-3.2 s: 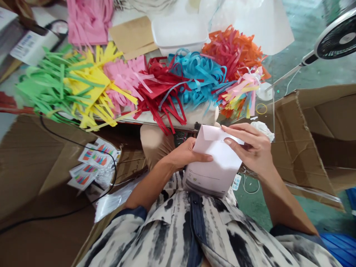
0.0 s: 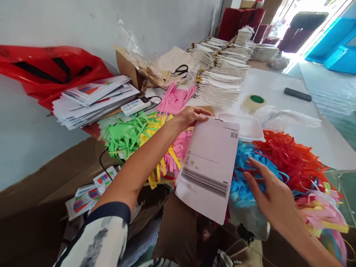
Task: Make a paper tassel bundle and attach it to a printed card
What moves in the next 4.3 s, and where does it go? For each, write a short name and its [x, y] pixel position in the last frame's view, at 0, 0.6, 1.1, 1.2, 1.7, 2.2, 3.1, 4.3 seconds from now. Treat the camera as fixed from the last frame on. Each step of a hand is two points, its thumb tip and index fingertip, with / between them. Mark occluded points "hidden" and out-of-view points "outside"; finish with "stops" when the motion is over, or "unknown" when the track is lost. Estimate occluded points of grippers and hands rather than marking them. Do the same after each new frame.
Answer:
white printed card envelope: [209, 168] [253, 202] stops
brown paper sheet: [207, 111] [200, 117] [220, 109] [239, 125] [326, 212] outside outside outside
left hand: [212, 118]/[210, 114] [192, 116]/[194, 109] [212, 93]/[211, 78] [235, 97]/[230, 80] outside/[332, 168] outside outside [355, 203]/[327, 212]
right hand: [246, 174]/[246, 158] [270, 186]/[295, 160] [275, 175]/[311, 145] [284, 162]/[334, 125] outside outside outside outside

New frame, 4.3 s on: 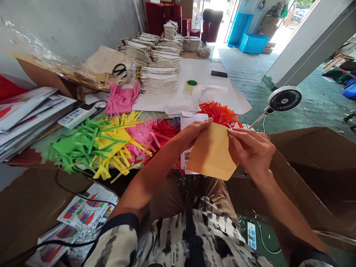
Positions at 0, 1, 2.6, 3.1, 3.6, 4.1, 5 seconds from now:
white printed card envelope: [189, 145] [189, 145] [215, 153] [213, 159] [221, 169] [194, 120] [215, 182]
brown paper sheet: [214, 151] [152, 132] [149, 130] stops
left hand: [216, 118]/[216, 130] [165, 108]/[161, 111] [215, 123]/[215, 118] [213, 126]/[212, 120] [212, 129]/[213, 122] [196, 132]/[191, 130] [210, 174]/[206, 172]
right hand: [232, 136]/[227, 132] [209, 126]/[213, 121] [221, 130]/[223, 130] [214, 137]/[227, 117] [237, 133]/[240, 136] [246, 134]/[225, 135] [234, 173]/[231, 160]

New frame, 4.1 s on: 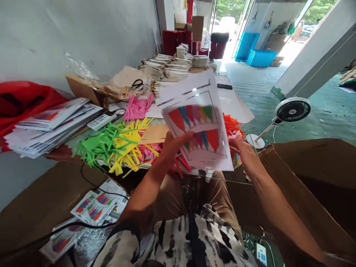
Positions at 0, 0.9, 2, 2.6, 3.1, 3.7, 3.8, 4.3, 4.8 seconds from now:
white printed card envelope: [196, 125] [213, 182] [212, 201] [212, 200] [212, 201] [210, 202] [209, 205] [208, 206] [211, 209]
left hand: [197, 135]/[193, 134] [209, 173]/[206, 172] [200, 187]/[201, 182] [206, 176]/[207, 173] [205, 181]/[209, 167] [204, 178]/[207, 174] [204, 180]/[207, 176] [205, 186]/[202, 181] [208, 191]/[208, 181]
right hand: [239, 137]/[223, 139] [231, 174]/[230, 162] [226, 194]/[229, 180] [231, 186]/[233, 185] [229, 185]/[236, 187] [227, 185]/[226, 179] [227, 187]/[225, 183] [230, 194]/[222, 190] [222, 195]/[221, 192]

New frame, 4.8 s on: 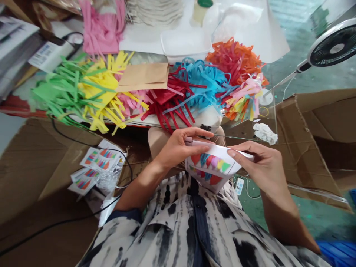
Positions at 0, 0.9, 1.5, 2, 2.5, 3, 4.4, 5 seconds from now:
white printed card envelope: [212, 165] [210, 157] [210, 155] [209, 157] [212, 158] [213, 162] [215, 160] [212, 155]
left hand: [214, 149]/[213, 138] [210, 148]/[215, 130] [209, 129]/[213, 121] [209, 132]/[213, 130] [219, 140]/[213, 135] [218, 139]/[215, 136] [192, 135]/[212, 129] [195, 136]/[199, 135]
right hand: [228, 153]/[227, 150] [232, 144]/[230, 132] [231, 134]/[228, 126] [234, 137]/[229, 136] [236, 139]/[233, 138] [231, 141]/[231, 140] [240, 137]/[239, 138] [235, 141]/[233, 127]

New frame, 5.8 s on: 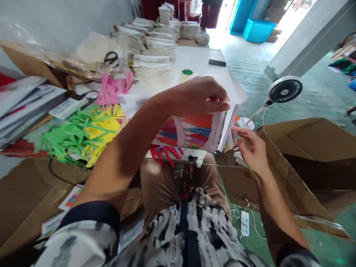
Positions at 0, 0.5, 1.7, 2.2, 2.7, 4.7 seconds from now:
white printed card envelope: [189, 130] [202, 124] [211, 116] [220, 120] [212, 138] [205, 138]
multicolored paper tassel bundle: [234, 133] [243, 121] [225, 140] [230, 158] hidden hidden
left hand: [223, 106]/[215, 114] [234, 122]/[240, 115] [220, 135]/[221, 130] [210, 130]/[202, 118] [199, 131]/[201, 129] [189, 136]/[189, 130]
right hand: [237, 141]/[231, 130] [249, 130]/[250, 125] [224, 146]/[219, 141] [231, 142]/[224, 138] unknown

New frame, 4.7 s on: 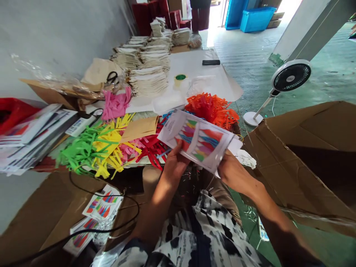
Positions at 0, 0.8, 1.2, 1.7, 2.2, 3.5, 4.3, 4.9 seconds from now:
white printed card envelope: [196, 140] [206, 167] [202, 173] [197, 191] [198, 204] [203, 201] [201, 202] [208, 206]
right hand: [214, 167]/[204, 163] [229, 161]/[223, 155] [212, 179]/[210, 175] [206, 191]/[205, 187] [213, 196]/[223, 181] [225, 184]/[227, 179] [222, 178]/[217, 173] [222, 179]/[209, 173]

